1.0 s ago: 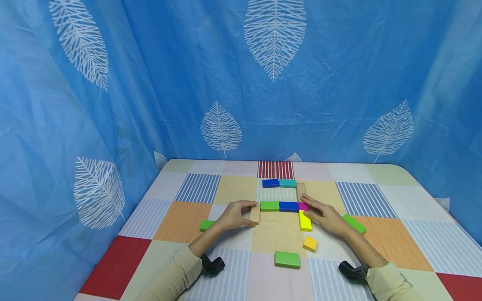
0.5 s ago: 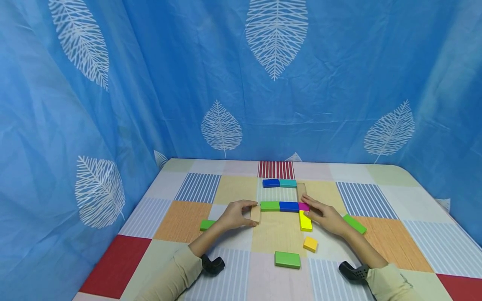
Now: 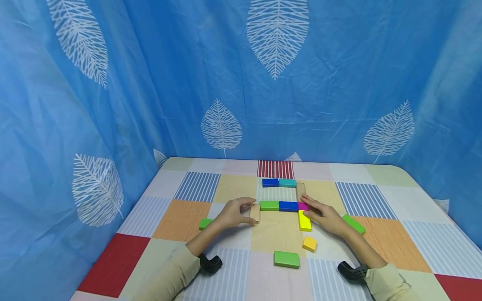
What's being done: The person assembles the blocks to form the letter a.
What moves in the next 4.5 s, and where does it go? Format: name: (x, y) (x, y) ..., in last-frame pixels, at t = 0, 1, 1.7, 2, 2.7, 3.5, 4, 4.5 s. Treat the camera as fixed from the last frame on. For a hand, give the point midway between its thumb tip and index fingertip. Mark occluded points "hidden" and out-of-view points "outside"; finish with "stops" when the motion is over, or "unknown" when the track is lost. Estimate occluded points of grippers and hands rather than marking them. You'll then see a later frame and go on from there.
green rectangular block: (206, 223) (210, 224) (239, 232) (258, 238) stops
left hand: (258, 211) (212, 221) (242, 234) (260, 240) (255, 232) (254, 209) stops

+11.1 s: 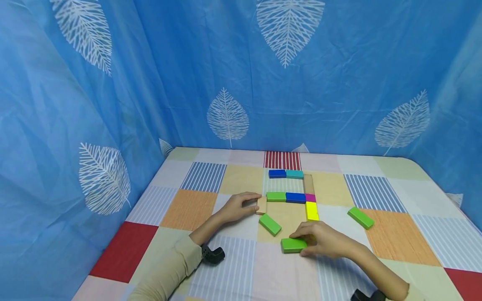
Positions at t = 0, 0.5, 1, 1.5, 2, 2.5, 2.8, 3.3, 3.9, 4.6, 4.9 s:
green rectangular block: (294, 245) (294, 234) stops
small orange-yellow square block: (318, 236) (318, 236) (318, 236) (318, 236) (318, 236) (318, 236) (318, 236) (318, 236) (318, 235) (312, 228) (311, 228)
right hand: (296, 248) (296, 236) (296, 237) (296, 236) (295, 235) (296, 236) (296, 235) (310, 226) (322, 236) (316, 230) (316, 230)

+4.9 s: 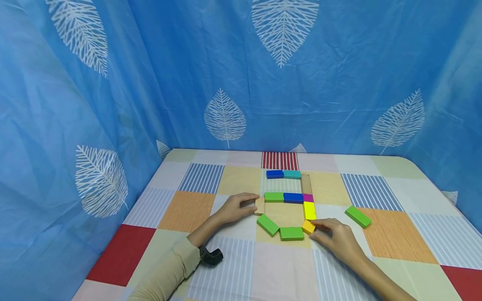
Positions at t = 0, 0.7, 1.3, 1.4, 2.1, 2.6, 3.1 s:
green rectangular block: (359, 217) (359, 217) (359, 217) (359, 217) (358, 217) (344, 218) (329, 230)
right hand: (313, 229) (313, 229) (337, 213) (343, 210) (362, 218) (347, 220) (332, 232)

